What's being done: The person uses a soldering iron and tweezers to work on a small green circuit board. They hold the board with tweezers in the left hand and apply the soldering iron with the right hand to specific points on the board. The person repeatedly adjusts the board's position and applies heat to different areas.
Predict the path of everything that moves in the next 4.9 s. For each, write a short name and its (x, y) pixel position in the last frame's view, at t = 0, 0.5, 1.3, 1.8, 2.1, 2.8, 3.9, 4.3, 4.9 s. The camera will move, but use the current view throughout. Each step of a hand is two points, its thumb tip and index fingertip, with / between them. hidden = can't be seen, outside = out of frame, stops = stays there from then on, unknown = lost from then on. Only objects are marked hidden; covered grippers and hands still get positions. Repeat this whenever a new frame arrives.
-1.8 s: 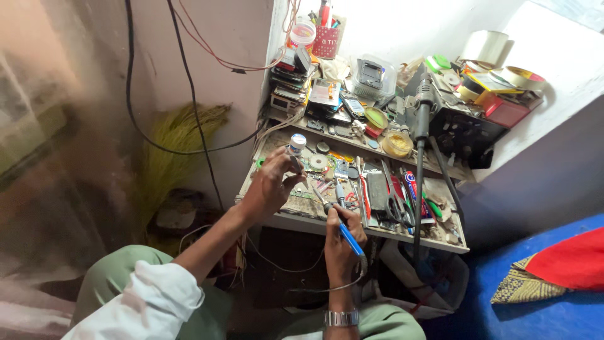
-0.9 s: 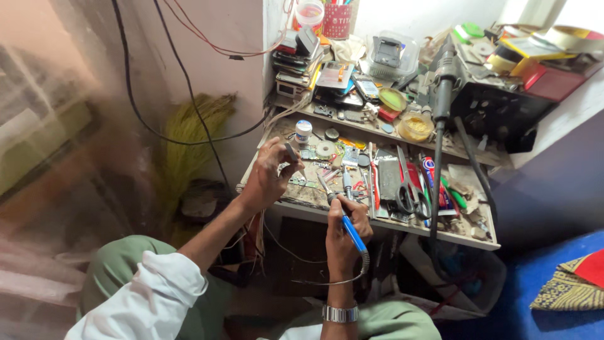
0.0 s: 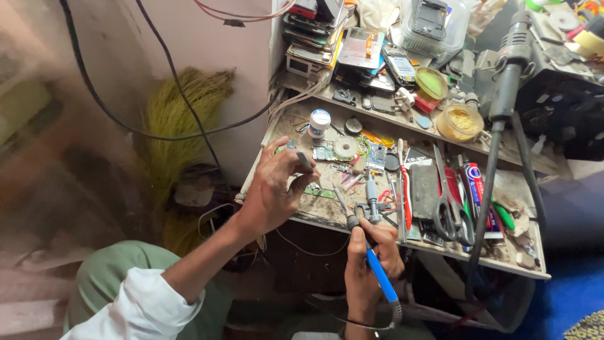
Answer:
blue soldering iron: (369, 253) (368, 253) (368, 254) (369, 257) (370, 257) (367, 255) (367, 255) (383, 252) (374, 251)
metal tweezers: (308, 166) (303, 163) (294, 167) (287, 174) (303, 191) (298, 176) (303, 173) (299, 174) (296, 176)
left hand: (315, 175)/(305, 171) (312, 171)/(305, 164) (303, 174)/(297, 164) (302, 183)/(290, 173) (305, 198)/(303, 185) (301, 184)/(300, 167) (303, 184)/(305, 171) (301, 182)/(299, 171) (300, 184)/(298, 174)

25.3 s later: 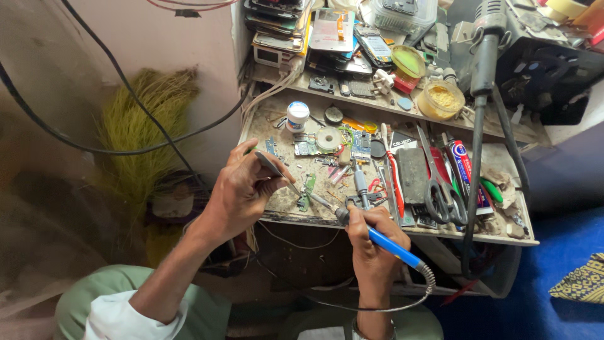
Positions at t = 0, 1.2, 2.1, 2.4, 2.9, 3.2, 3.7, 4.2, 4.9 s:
blue soldering iron: (367, 232) (366, 233) (366, 234) (368, 233) (403, 212) (391, 202) (381, 206) (378, 207) (376, 206)
left hand: (282, 181)/(279, 171) (282, 180)/(279, 170) (282, 181)/(278, 172) (282, 182)/(280, 171) (285, 184)/(280, 173) (283, 187)/(280, 175) (278, 192)/(277, 180) stops
right hand: (352, 211)/(354, 215) (353, 212)/(355, 215) (351, 212)/(355, 220) (355, 212)/(355, 209) (381, 201)/(381, 190) (374, 188)/(369, 195) (363, 191)/(358, 196) (359, 191)/(356, 196) (357, 190)/(354, 195)

